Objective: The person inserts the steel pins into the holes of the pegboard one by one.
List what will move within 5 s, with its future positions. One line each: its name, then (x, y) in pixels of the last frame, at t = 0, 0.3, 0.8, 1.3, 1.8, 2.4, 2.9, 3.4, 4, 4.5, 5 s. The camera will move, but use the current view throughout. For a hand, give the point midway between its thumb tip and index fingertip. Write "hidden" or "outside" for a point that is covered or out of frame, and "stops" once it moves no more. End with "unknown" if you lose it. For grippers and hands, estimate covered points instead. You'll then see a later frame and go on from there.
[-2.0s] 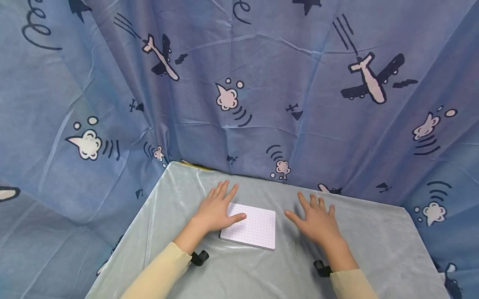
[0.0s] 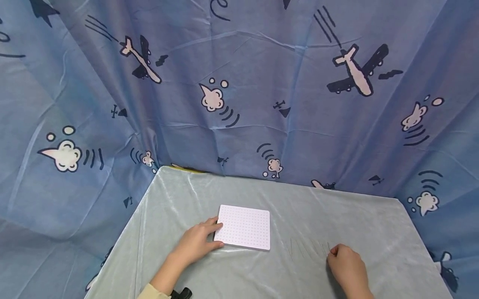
thin steel pin: (329, 246) (328, 247) (320, 245) (295, 235) (269, 225) (250, 226) stops
right hand: (339, 256) (339, 255) (331, 243) (305, 232) (279, 224) (258, 225) (254, 227) (254, 227) (254, 228) (255, 228) (266, 226)

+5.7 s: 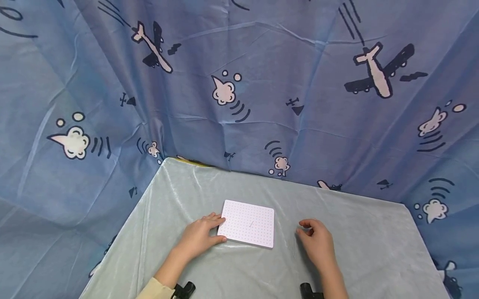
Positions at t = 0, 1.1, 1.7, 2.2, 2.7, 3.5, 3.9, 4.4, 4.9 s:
thin steel pin: hidden hidden (329, 250) (329, 249) (322, 244) (303, 229) (286, 228) (273, 225) (263, 225)
right hand: (306, 226) (335, 243) (337, 249) (337, 249) (333, 241) (312, 227) (296, 225) (283, 224) (274, 223)

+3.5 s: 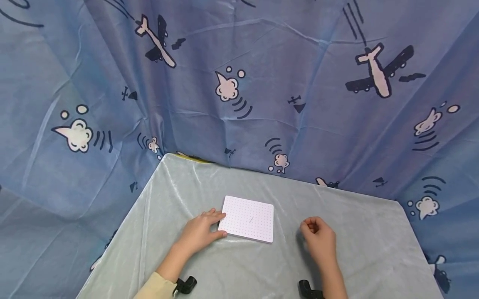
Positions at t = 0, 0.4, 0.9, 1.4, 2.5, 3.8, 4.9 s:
thin steel pin: (302, 224) (286, 224) (273, 221) (263, 220) (257, 221) stops
right hand: (311, 223) (296, 221) (283, 219) (274, 218) (267, 220) (269, 220) (303, 224)

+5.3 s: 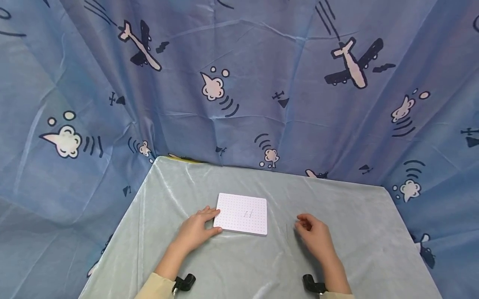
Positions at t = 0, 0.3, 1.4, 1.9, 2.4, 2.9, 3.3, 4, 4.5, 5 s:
thin steel pin: hidden hidden (316, 233) (316, 232) (316, 233) (304, 217) (285, 211) (269, 208) (256, 213) (249, 217)
right hand: (304, 219) (308, 221) (324, 233) (324, 233) (324, 231) (312, 217) (294, 208) (277, 207) (265, 212) (258, 217)

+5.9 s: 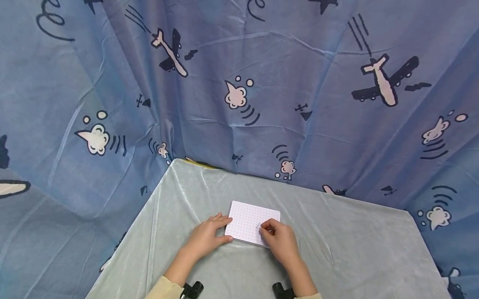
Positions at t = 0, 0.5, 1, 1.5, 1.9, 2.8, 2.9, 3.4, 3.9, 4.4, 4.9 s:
right hand: (269, 228) (269, 228) (269, 229) (276, 229) (287, 229) (329, 236) (333, 238) (343, 250) (341, 255) stops

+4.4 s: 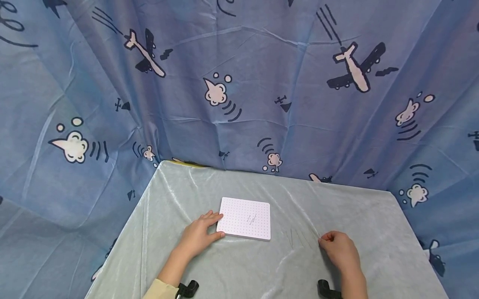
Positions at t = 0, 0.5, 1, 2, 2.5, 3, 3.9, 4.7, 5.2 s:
thin steel pin: (320, 239) (319, 240) (321, 237) (279, 224) (264, 223) (259, 223) stops
right hand: (328, 240) (329, 241) (332, 236) (289, 222) (275, 223) (270, 223) (268, 223) (268, 222) (277, 221)

